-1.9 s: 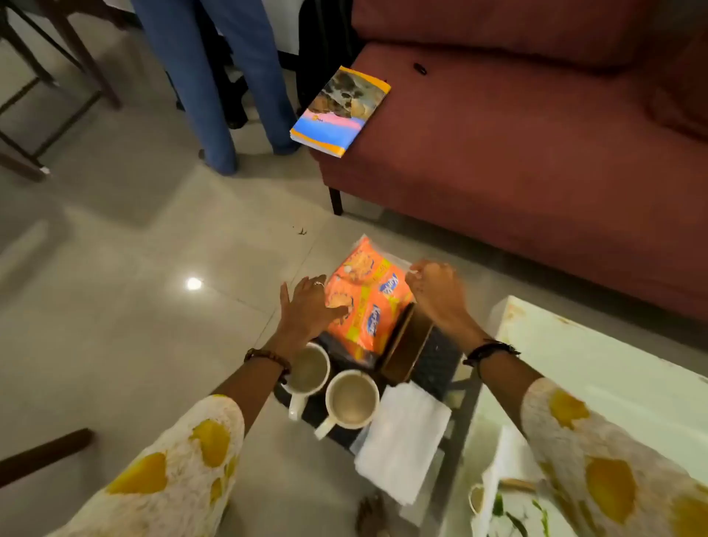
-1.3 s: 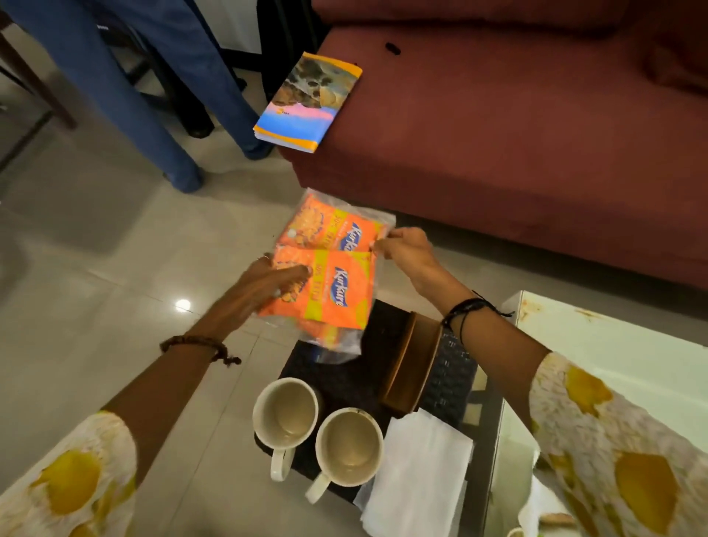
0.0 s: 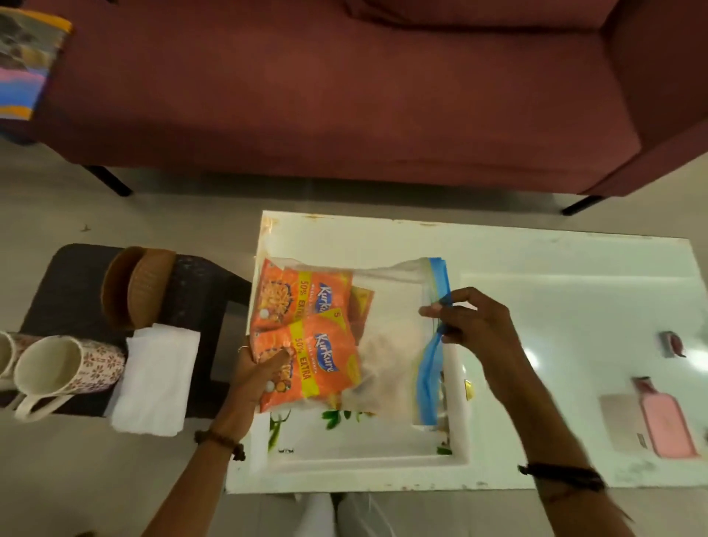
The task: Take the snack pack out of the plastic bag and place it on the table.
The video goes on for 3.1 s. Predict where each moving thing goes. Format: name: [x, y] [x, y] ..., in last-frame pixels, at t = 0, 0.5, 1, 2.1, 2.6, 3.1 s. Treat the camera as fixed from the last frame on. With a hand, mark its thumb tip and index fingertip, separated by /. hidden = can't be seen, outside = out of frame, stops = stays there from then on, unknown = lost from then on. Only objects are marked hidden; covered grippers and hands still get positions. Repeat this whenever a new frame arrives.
clear zip bag with blue seal: [352, 338] [355, 358] [359, 382] [337, 449] [355, 409] [352, 384]
orange Kurkure snack pack: [308, 360] [301, 388] [283, 477] [411, 332] [427, 320] [427, 320]
orange Kurkure snack pack: [304, 297] [302, 313] [301, 331] [294, 397] [303, 365] [390, 352]
orange Kurkure snack pack: hidden hidden hidden [345, 422] [357, 385] [315, 349]
orange Kurkure snack pack: hidden hidden hidden [284, 476] [300, 446] [297, 418]

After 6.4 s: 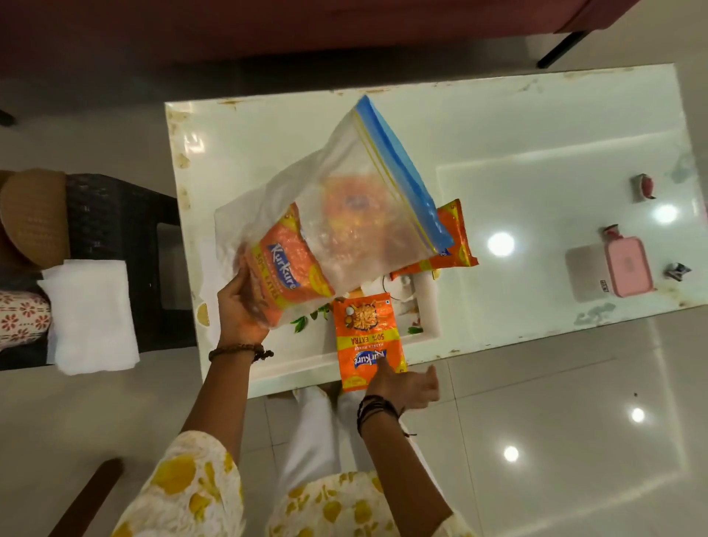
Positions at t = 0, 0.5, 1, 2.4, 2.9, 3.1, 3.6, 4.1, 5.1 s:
clear zip bag with blue seal: [332, 216] [333, 269] [308, 258] [334, 213] [344, 221] [356, 254] [334, 245] [342, 232] [366, 228]
orange Kurkure snack pack: [285, 268] [287, 297] [354, 267] [437, 295] stops
left hand: [252, 261]/[257, 241] [250, 263]/[264, 246] [236, 263]/[237, 241] [269, 241]/[259, 212] [217, 254]/[285, 240] [249, 226]/[299, 237] [270, 249]/[274, 222] [257, 233]/[265, 235] [313, 218]/[320, 220]
right hand: [377, 352]/[426, 362] [403, 257]/[389, 253] [387, 250]/[379, 250] [349, 271]/[374, 252] [392, 203]/[389, 174] [401, 220]/[389, 198] [398, 216]/[394, 202] [433, 193]/[406, 189] [383, 242]/[385, 217]

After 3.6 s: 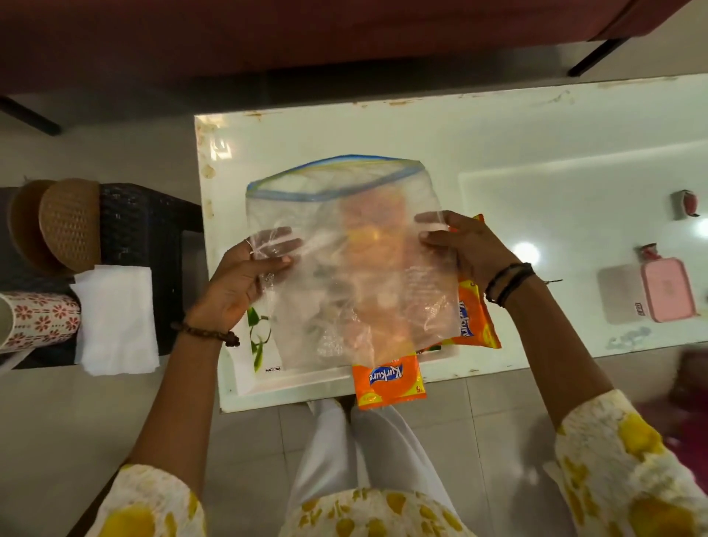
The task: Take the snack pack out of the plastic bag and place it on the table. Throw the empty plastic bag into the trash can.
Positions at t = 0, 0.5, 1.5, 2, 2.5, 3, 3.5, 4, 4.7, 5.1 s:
clear zip bag with blue seal: [352, 264] [360, 251] [385, 247] [388, 242] [550, 199] outside outside outside outside hidden
left hand: [289, 262]/[293, 235] [276, 248]/[284, 249] [332, 233]/[339, 235] [301, 227]/[326, 221] [470, 154]/[472, 146] outside outside outside outside [493, 321]/[482, 285]
right hand: [419, 233]/[415, 219] [456, 209]/[428, 205] [403, 259]/[405, 233] [430, 224]/[427, 218] [532, 215]/[555, 195] outside outside outside outside [521, 277]/[506, 265]

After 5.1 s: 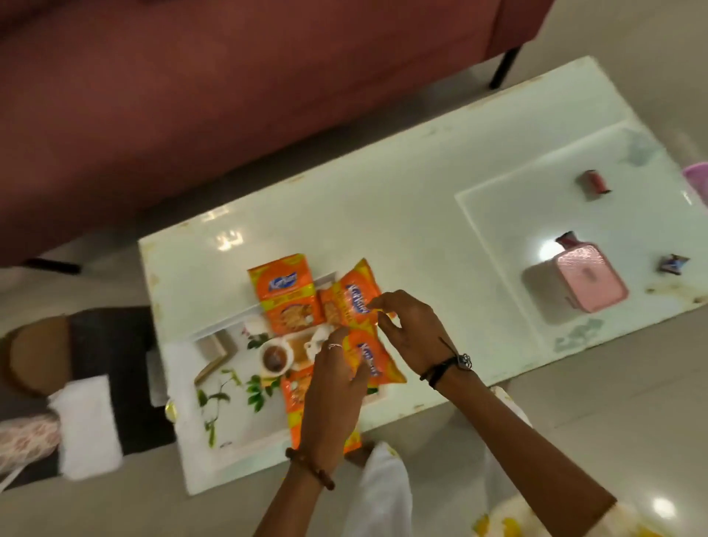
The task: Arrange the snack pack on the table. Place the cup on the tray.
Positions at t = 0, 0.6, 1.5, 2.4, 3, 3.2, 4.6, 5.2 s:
orange Kurkure snack pack: [304, 410] [304, 410] [318, 404] [322, 412] stops
white mug with red flowers: hidden hidden hidden hidden outside outside [129, 430] [193, 435]
white mug with red flowers: [27, 440] [27, 440] [27, 440] [27, 440] [27, 440] [27, 440] [212, 407] [275, 414]
left hand: [365, 358]/[353, 326] [364, 382]/[358, 360] [293, 411]/[298, 397] [284, 325]/[277, 308] [184, 403]/[172, 382] [70, 455]/[56, 437] [99, 453]/[110, 426] [184, 454]/[172, 430]
right hand: [381, 311]/[368, 303] [363, 363]/[389, 351] [321, 413]/[303, 385] [309, 347]/[298, 327] [188, 394]/[180, 389] [79, 447]/[70, 436] [212, 434]/[209, 399] [278, 431]/[283, 397]

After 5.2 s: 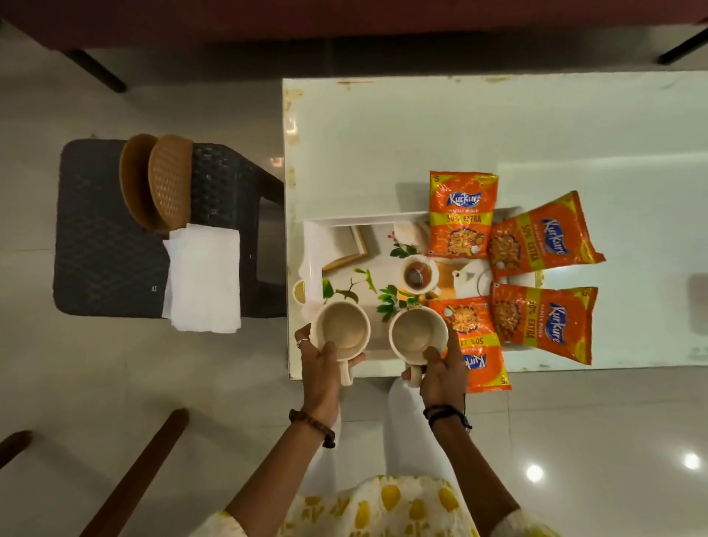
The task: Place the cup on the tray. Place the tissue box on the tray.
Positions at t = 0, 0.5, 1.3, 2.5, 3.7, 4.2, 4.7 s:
brown woven tissue holder: [156, 183] [156, 183] [159, 182] [383, 282] [378, 291] stops
stack of white tissues: [204, 278] [204, 278] [204, 278] [204, 278] [208, 276] [316, 282] [360, 265]
left hand: [336, 346]/[322, 317] [341, 352]/[327, 325] [149, 202]/[111, 189] [361, 264]/[369, 258] [183, 287]/[179, 273] [234, 240]/[289, 241] [321, 241]/[323, 227]
right hand: [430, 352]/[438, 320] [424, 343]/[442, 321] [133, 155]/[140, 136] [422, 298]/[421, 294] [217, 274]/[229, 277] [330, 267]/[325, 263] [388, 278]/[391, 254]

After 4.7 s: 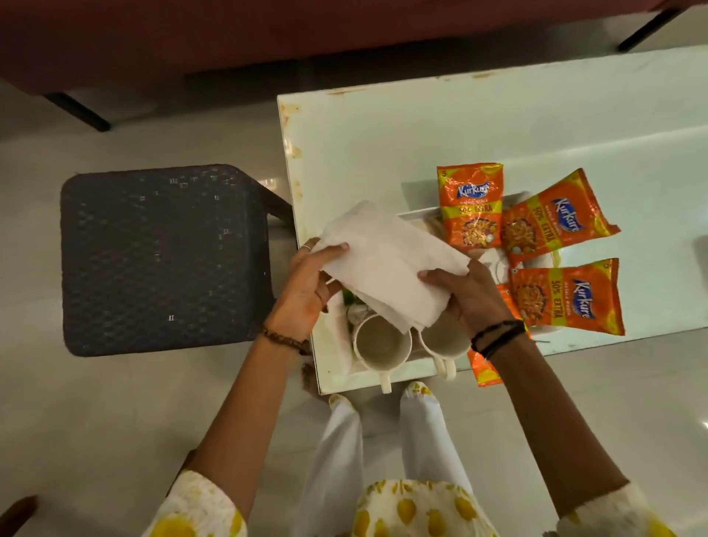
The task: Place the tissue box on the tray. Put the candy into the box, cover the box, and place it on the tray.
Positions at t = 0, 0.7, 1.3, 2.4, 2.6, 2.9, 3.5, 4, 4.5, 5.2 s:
brown woven tissue holder: [401, 291] [401, 291] [401, 291] [397, 288] [387, 286] stops
stack of white tissues: [387, 264] [425, 260] [417, 280] [399, 288] [388, 290] stops
left hand: [347, 243]/[345, 231] [360, 248]/[388, 218] [391, 278]/[385, 262] [349, 297]/[365, 277] [352, 278]/[365, 255] [472, 273]/[483, 235] outside outside [701, 253]/[706, 221] [376, 296]/[336, 273]
right hand: [419, 272]/[419, 248] [477, 245]/[469, 234] [455, 277]/[447, 263] [444, 273]/[427, 264] [459, 266]/[441, 246] [515, 267]/[498, 251] outside outside [704, 260]/[704, 228] [551, 263]/[566, 263]

